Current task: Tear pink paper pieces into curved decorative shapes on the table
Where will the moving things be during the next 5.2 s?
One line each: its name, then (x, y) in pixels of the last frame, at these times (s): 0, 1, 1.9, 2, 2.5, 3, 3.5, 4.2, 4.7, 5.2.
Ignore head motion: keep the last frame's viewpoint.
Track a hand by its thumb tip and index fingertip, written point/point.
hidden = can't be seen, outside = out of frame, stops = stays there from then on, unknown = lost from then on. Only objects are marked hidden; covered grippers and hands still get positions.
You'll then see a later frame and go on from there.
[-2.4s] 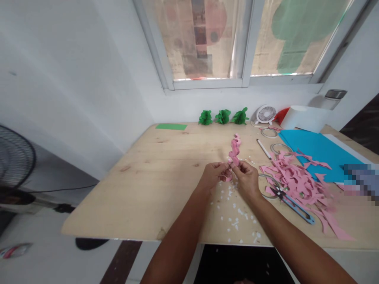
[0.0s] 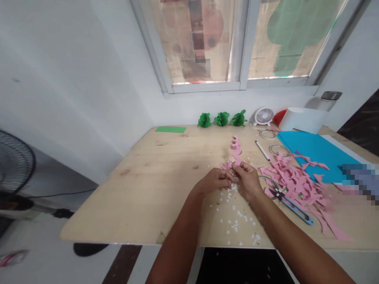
curved pink layered paper cutout: (233, 165) (222, 166) (230, 174) (229, 175) (227, 181) (226, 182) (226, 184) (229, 179) stops
left hand: (233, 184)/(233, 184) (221, 163)/(219, 161) (231, 169)/(229, 168) (229, 167)/(227, 166) (226, 166)/(225, 169) (227, 167)/(225, 170) (226, 168)/(224, 172) (227, 168)/(229, 167) (227, 168)/(228, 169) (226, 168)/(228, 170)
right hand: (233, 165)/(235, 170) (221, 177)/(224, 181) (230, 168)/(229, 171) (230, 169)/(227, 172) (225, 173)/(225, 178) (225, 173)/(225, 179) (225, 174)/(226, 181) (229, 169)/(230, 177) (229, 170)/(231, 180) (228, 172)/(232, 181)

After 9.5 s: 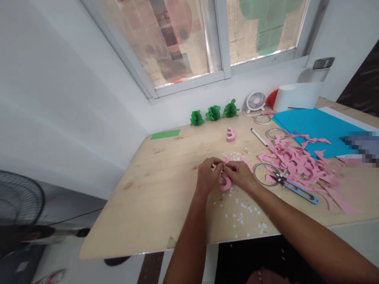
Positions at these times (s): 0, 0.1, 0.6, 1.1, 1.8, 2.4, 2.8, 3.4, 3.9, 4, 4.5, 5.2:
curved pink layered paper cutout: (226, 177) (226, 178) (225, 174) (228, 170) (237, 159) (234, 162) (229, 170) stops
thin curved pink paper piece: hidden hidden hidden (224, 159) (225, 164) (220, 164) (218, 166) (224, 169) (225, 170) (225, 170) (227, 169) (228, 168)
left hand: (220, 165)/(223, 165) (220, 165)/(223, 165) (217, 165)/(220, 163) (223, 168)/(224, 170) (222, 169)/(221, 167) (217, 165)/(217, 164) (217, 167)/(216, 163) (227, 168)/(225, 166) (226, 168)/(225, 167) (226, 168)/(226, 167) (226, 170)/(227, 164) (227, 171)/(228, 164)
right hand: (224, 169)/(230, 176) (224, 169)/(230, 176) (223, 165)/(227, 172) (230, 158)/(229, 162) (241, 149)/(241, 150) (237, 152)/(236, 155) (229, 158)/(232, 165) (227, 161)/(232, 167) (226, 162)/(232, 168) (226, 162)/(231, 168) (228, 160)/(232, 166) (229, 161)/(232, 165)

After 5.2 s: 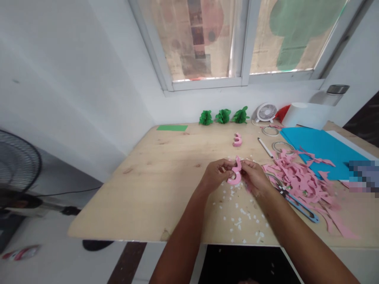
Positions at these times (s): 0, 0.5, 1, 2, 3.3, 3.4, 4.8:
right hand: (237, 165)/(239, 170) (238, 163)/(234, 162) (237, 163)/(233, 161) (238, 163)/(237, 167) (240, 161)/(236, 164) (240, 161)/(237, 164) (236, 163)/(235, 167)

